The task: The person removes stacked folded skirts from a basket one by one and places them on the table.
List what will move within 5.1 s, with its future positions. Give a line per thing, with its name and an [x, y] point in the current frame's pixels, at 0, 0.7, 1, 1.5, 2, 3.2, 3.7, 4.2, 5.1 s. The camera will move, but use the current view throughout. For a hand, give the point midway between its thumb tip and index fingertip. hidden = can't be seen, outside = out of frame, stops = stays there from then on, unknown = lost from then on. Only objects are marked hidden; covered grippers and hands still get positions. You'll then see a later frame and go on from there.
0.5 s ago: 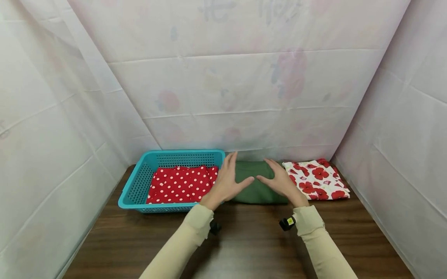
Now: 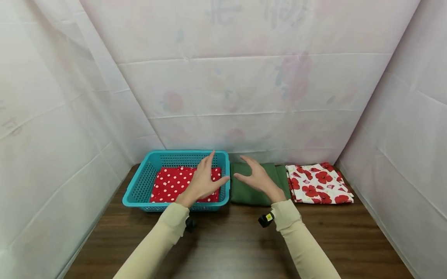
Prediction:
left hand: [215, 164] [187, 161] [179, 167] [163, 178] [160, 183] [165, 182] [170, 182] [171, 187] [166, 179]
right hand: [232, 165] [203, 165] [198, 168] [196, 179] [198, 186] [191, 185] [192, 183] [193, 186] [194, 180]

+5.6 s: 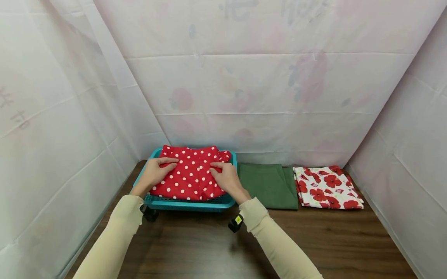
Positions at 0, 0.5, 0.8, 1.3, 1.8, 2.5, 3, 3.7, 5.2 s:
red polka dot skirt: [191, 173] [204, 171] [212, 177] [225, 189] [237, 202] [253, 217] [266, 233] [270, 242] [270, 234]
left hand: [170, 164] [181, 163] [188, 168] [201, 181] [213, 193] [231, 208] [248, 226] [251, 242] [245, 232]
right hand: [204, 167] [220, 164] [229, 171] [242, 183] [255, 195] [273, 211] [283, 227] [285, 236] [284, 230]

